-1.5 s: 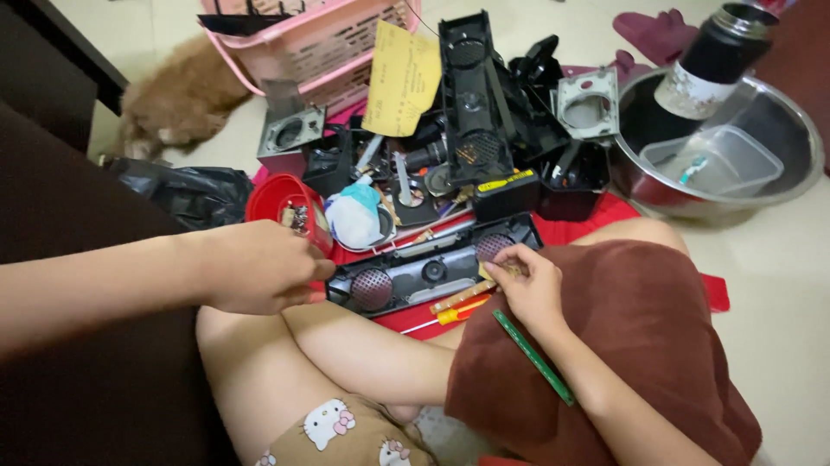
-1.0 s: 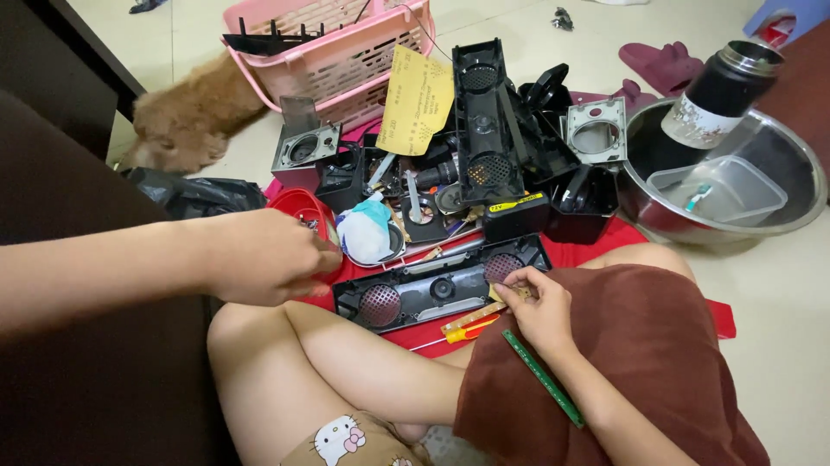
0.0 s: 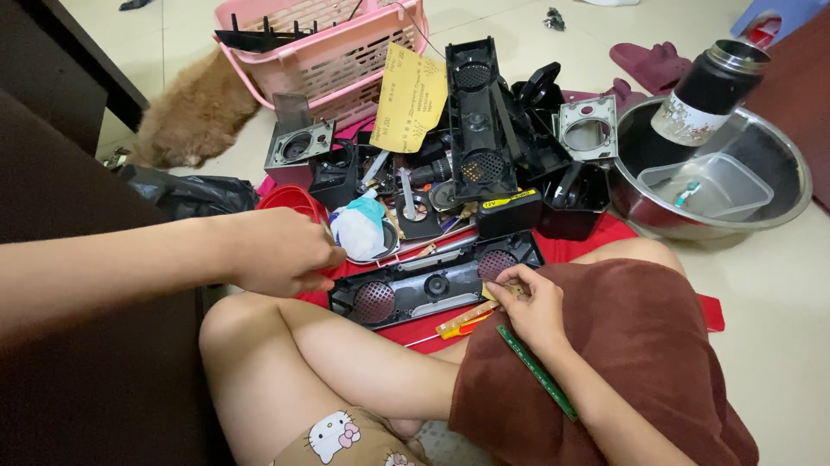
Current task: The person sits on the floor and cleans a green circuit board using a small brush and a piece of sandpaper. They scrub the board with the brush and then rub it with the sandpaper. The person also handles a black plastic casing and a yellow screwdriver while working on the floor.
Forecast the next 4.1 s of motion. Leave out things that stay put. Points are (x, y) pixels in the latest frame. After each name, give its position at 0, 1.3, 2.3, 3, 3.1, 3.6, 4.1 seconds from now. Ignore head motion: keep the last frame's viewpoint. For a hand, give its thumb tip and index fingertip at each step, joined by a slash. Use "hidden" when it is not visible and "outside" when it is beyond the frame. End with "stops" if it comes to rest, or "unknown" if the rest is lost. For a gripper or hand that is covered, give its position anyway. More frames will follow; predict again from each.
small piece of sandpaper: (492, 291) (492, 294) (494, 295) (493, 293) (494, 293) (487, 277) (451, 290)
narrow green and tan circuit board: (471, 316) (470, 319) (473, 321) (472, 316) (473, 316) (461, 306) (430, 325)
left hand: (323, 279)/(327, 269) (246, 351)/(246, 315) (289, 324)/(288, 299) (281, 305)/(284, 284) (283, 305)/(287, 283) (352, 302)/(347, 283) (341, 301)/(327, 288)
right hand: (491, 289)/(498, 281) (491, 292)/(497, 287) (493, 293)/(500, 286) (494, 291)/(502, 285) (496, 290)/(503, 283) (486, 277)/(498, 267) (450, 292)/(460, 281)

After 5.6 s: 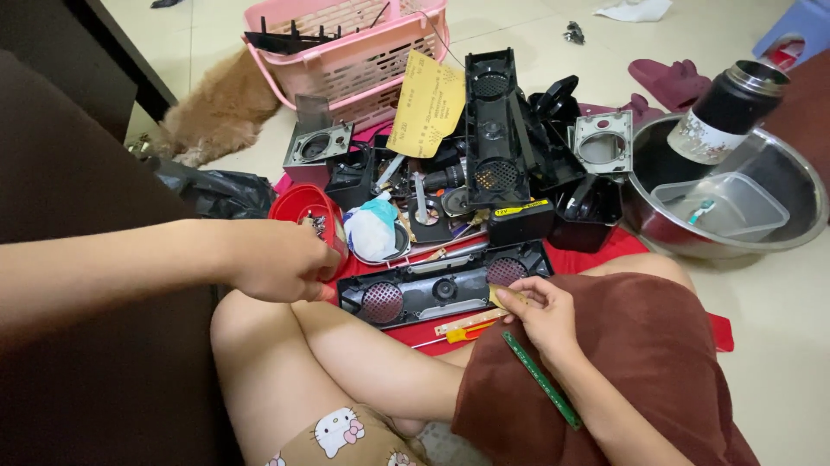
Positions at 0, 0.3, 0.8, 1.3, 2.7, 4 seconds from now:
small piece of sandpaper: (497, 296) (501, 296) (493, 300) (465, 290) (474, 287) (451, 277)
narrow green and tan circuit board: (472, 321) (476, 322) (469, 325) (440, 321) (446, 316) (419, 310)
left hand: (330, 293)/(314, 284) (328, 273)/(322, 269) (345, 260)/(340, 250) (330, 266)/(324, 262) (329, 267)/(330, 261) (399, 309)/(386, 312)
right hand: (496, 295)/(507, 290) (500, 297)/(510, 291) (491, 298)/(502, 291) (466, 289)/(474, 282) (474, 286)/(482, 279) (450, 276)/(460, 267)

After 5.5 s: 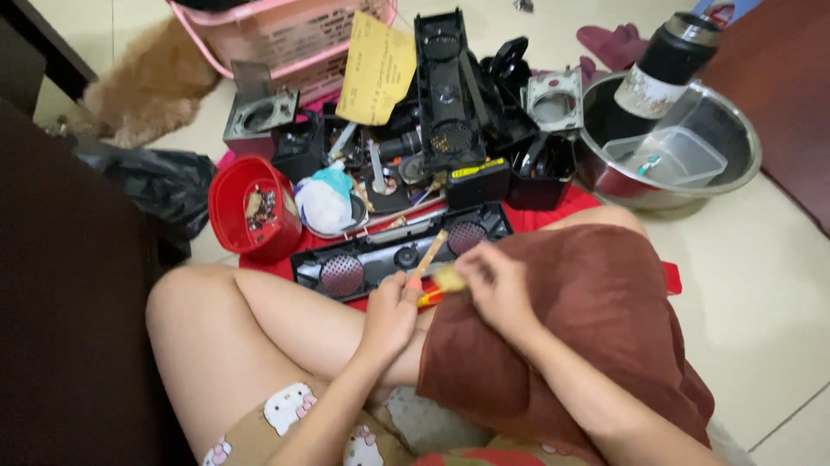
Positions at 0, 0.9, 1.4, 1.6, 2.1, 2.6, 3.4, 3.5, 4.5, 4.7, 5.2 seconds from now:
small piece of sandpaper: (449, 278) (468, 244) (470, 250) (445, 282) (440, 284) (448, 275) (477, 258) (447, 284) (532, 248) (530, 246) (527, 253)
narrow green and tan circuit board: (427, 259) (447, 277) (439, 272) (443, 265) (444, 265) (445, 272) (434, 282) (431, 282) (420, 283) (420, 282) (413, 262)
left hand: (415, 285)/(421, 297) (434, 292)/(426, 309) (426, 290)/(422, 305) (426, 288)/(421, 304) (424, 289)/(422, 304) (428, 292)/(422, 307) (419, 299)/(420, 301) (419, 300)/(418, 297) (413, 300)/(412, 303) (414, 300)/(412, 299) (406, 275)/(405, 275)
right hand: (460, 265)/(457, 264) (482, 236)/(484, 232) (485, 243)/(485, 238) (451, 265)/(452, 263) (445, 271)/(446, 267) (458, 265)/(460, 261) (485, 247)/(495, 242) (442, 278)/(454, 267) (516, 245)/(518, 247) (514, 244)/(517, 247) (514, 244)/(514, 253)

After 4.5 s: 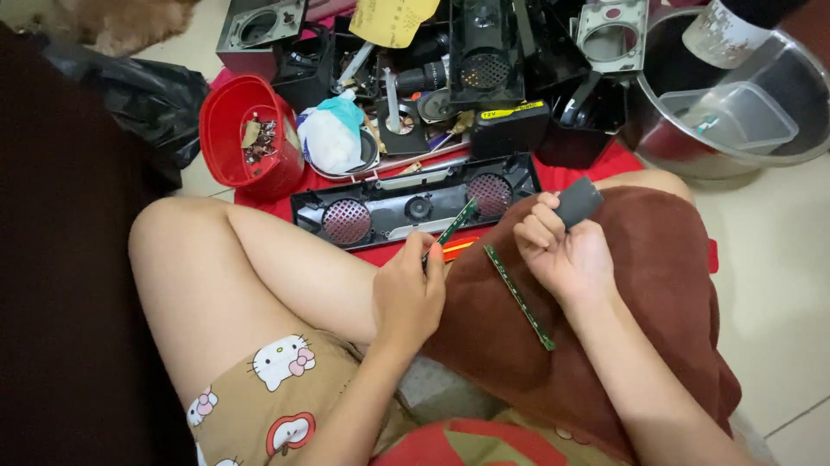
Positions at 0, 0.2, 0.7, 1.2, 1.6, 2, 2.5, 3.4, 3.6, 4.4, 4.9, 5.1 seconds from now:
small piece of sandpaper: (577, 202) (576, 200) (571, 208) (537, 192) (675, 145) (467, 213) (493, 186) (476, 220) (483, 210) (481, 203) (457, 232) (483, 197)
narrow green and tan circuit board: (453, 228) (453, 226) (445, 203) (418, 218) stops
narrow green and tan circuit board: (519, 296) (519, 296) (519, 296) (525, 312) (473, 211) (450, 222) (463, 228) (451, 241) (455, 236) stops
left hand: (437, 247)/(435, 250) (438, 247)/(435, 246) (430, 219)/(428, 218) (484, 295)/(513, 261) (467, 262)/(471, 273) (438, 248)/(455, 260) (433, 254)/(424, 266) stops
right hand: (558, 198)/(561, 199) (557, 195)/(560, 199) (557, 195)/(556, 206) (544, 197)/(547, 204) (673, 156)/(668, 160) (477, 212)/(479, 205) (514, 183)/(509, 176) (498, 213)/(491, 218) (505, 205)/(498, 210) (500, 194)/(490, 208) (468, 227)/(467, 244) (501, 193)/(493, 206)

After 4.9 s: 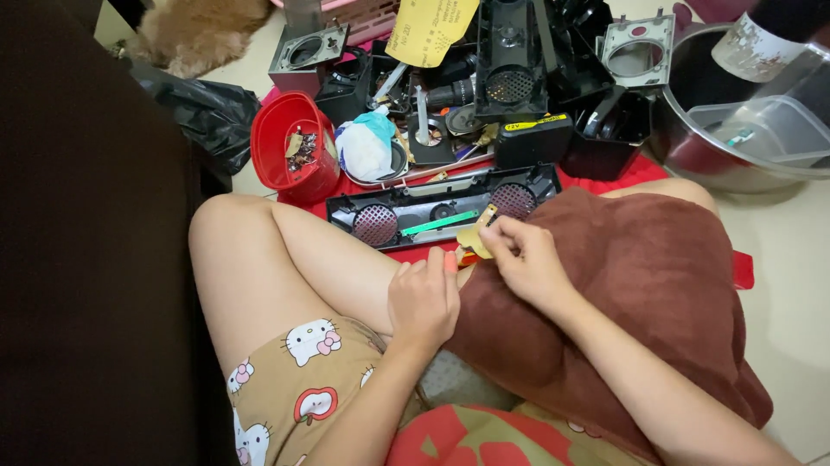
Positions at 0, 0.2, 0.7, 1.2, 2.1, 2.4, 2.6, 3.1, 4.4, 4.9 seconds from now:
small piece of sandpaper: (476, 241) (501, 208) (486, 231) (471, 260) (467, 262) (478, 245) (516, 218) (531, 193) (517, 196) (545, 196)
narrow green and tan circuit board: (476, 233) (475, 238) (474, 239) (481, 235) (476, 234) (479, 233) (478, 239) (478, 239) (486, 244) (510, 233)
left hand: (455, 258)/(446, 269) (456, 259)/(447, 269) (456, 260)/(447, 269) (456, 260)/(446, 273) (454, 260)/(444, 271) (455, 257)/(446, 272) (457, 260)/(448, 278) (454, 259)/(446, 279) (458, 253)/(449, 283) (491, 239)/(478, 237)
right hand: (486, 237)/(485, 252) (518, 204)/(510, 218) (499, 221)/(496, 234) (479, 250)/(480, 261) (467, 269)/(478, 270) (482, 242)/(490, 242) (516, 220)/(523, 227) (531, 196)/(531, 197) (513, 219)/(515, 219) (543, 209)/(542, 210)

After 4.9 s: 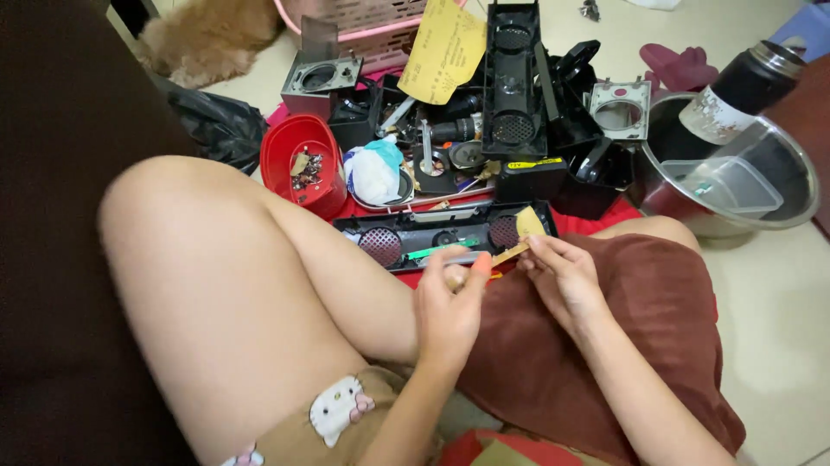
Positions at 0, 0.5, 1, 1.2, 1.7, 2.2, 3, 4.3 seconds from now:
small piece of sandpaper: (529, 225) (530, 225) (472, 212) hidden hidden hidden hidden (473, 198)
narrow green and tan circuit board: (499, 258) (469, 236) (360, 224) (357, 218) (407, 223) (424, 252) (418, 274) (421, 264)
long black plastic speaker casing: (444, 237) (444, 237) (444, 237) (444, 237) (444, 237) (444, 237) (431, 238) (462, 233)
left hand: (486, 262)/(471, 260) (507, 246)/(474, 225) (361, 226)/(379, 227) (354, 222)/(377, 222) (394, 240)/(413, 257) (407, 272)/(413, 290) (413, 297)/(401, 298) (407, 276)/(394, 281)
right hand: (527, 237)/(526, 238) (534, 240)/(532, 239) (457, 245)/(472, 243) (477, 245)/(513, 254) (487, 307)/(520, 313) (480, 314)/(517, 329) (475, 270)/(473, 209) (489, 262)/(479, 210)

